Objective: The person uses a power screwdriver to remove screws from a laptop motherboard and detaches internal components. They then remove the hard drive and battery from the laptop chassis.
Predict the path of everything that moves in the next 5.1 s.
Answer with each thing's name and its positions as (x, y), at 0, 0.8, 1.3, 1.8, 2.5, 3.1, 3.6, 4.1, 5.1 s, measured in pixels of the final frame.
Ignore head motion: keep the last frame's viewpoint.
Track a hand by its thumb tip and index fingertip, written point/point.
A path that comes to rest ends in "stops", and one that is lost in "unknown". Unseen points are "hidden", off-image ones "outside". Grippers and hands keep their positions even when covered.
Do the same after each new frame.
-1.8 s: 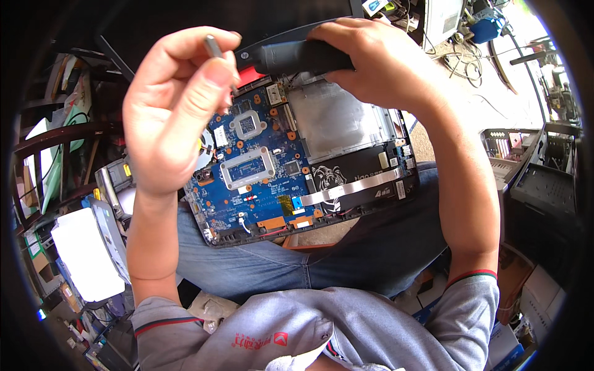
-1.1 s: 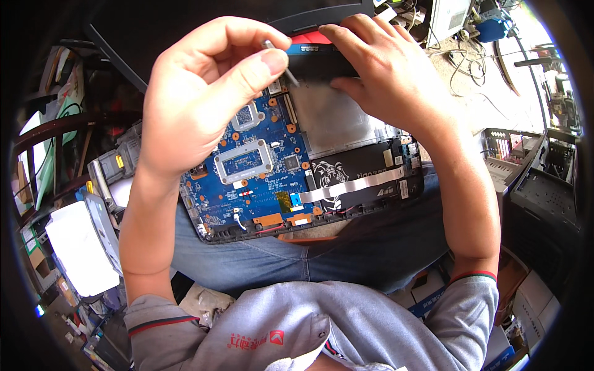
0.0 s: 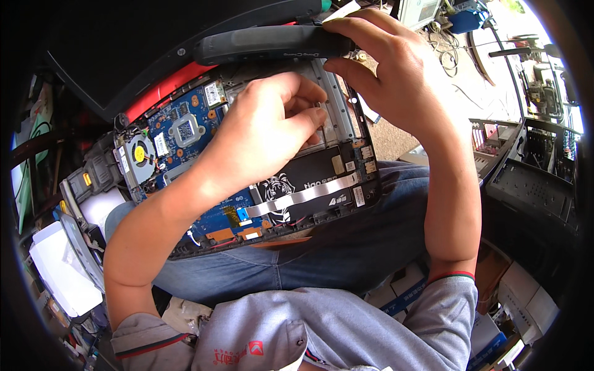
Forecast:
left hand: (322, 112)/(323, 106) (324, 117)/(320, 111) (307, 111)/(320, 100) (323, 109)/(334, 102) (325, 101)/(331, 99) (326, 100)/(329, 97) (330, 99)/(329, 97) (327, 100)/(329, 97) (327, 96)/(328, 92)
right hand: (338, 61)/(336, 28) (346, 68)/(346, 31) (331, 125)/(348, 123) (333, 118)/(343, 119) (321, 117)/(343, 112) (329, 112)/(343, 109) (322, 111)/(338, 111) (322, 111)/(338, 107) (320, 110)/(335, 105)

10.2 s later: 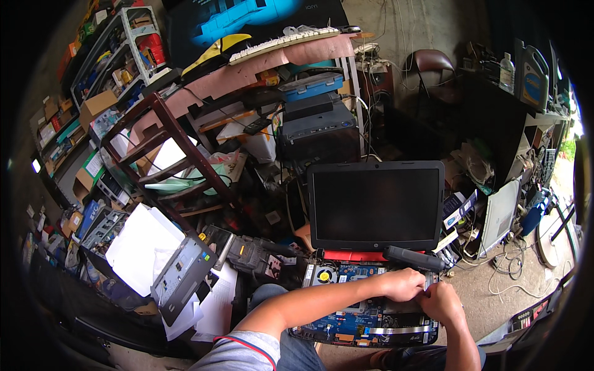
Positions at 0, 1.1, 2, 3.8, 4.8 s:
white ribbon cable with blue tip: (397, 330) (397, 330) (397, 330) (399, 331) (409, 320)
left hand: (418, 290)/(417, 291) (424, 309)/(415, 313) (397, 293)/(395, 292) (372, 335)/(380, 316) (403, 316)/(396, 321)
right hand: (419, 299)/(426, 299) (433, 289)/(440, 294) (452, 278)/(453, 290) (443, 316)/(446, 308) (409, 360)/(425, 341)

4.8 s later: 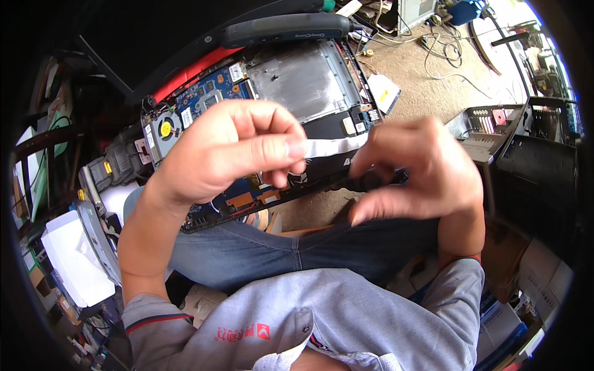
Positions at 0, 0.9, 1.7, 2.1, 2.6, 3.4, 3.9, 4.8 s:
metal screwdriver bit: hidden hidden hidden hidden hidden (413, 164) (387, 166) hidden
white ribbon cable with blue tip: (320, 147) (413, 114) (419, 107) (421, 112) (319, 155) stops
left hand: (299, 146)/(298, 155) (312, 182)/(326, 111) (327, 171)/(336, 110) (307, 162)/(324, 124) (319, 179)/(330, 120) (319, 181)/(329, 122) (318, 181)/(330, 124) (321, 179)/(333, 119)
right hand: (360, 223)/(375, 176) (349, 136)/(373, 125) (366, 127)/(372, 119) (373, 138)/(365, 118) (439, 179)/(441, 148) (413, 167)/(405, 147) (396, 171)/(398, 164) (368, 175)/(370, 160)

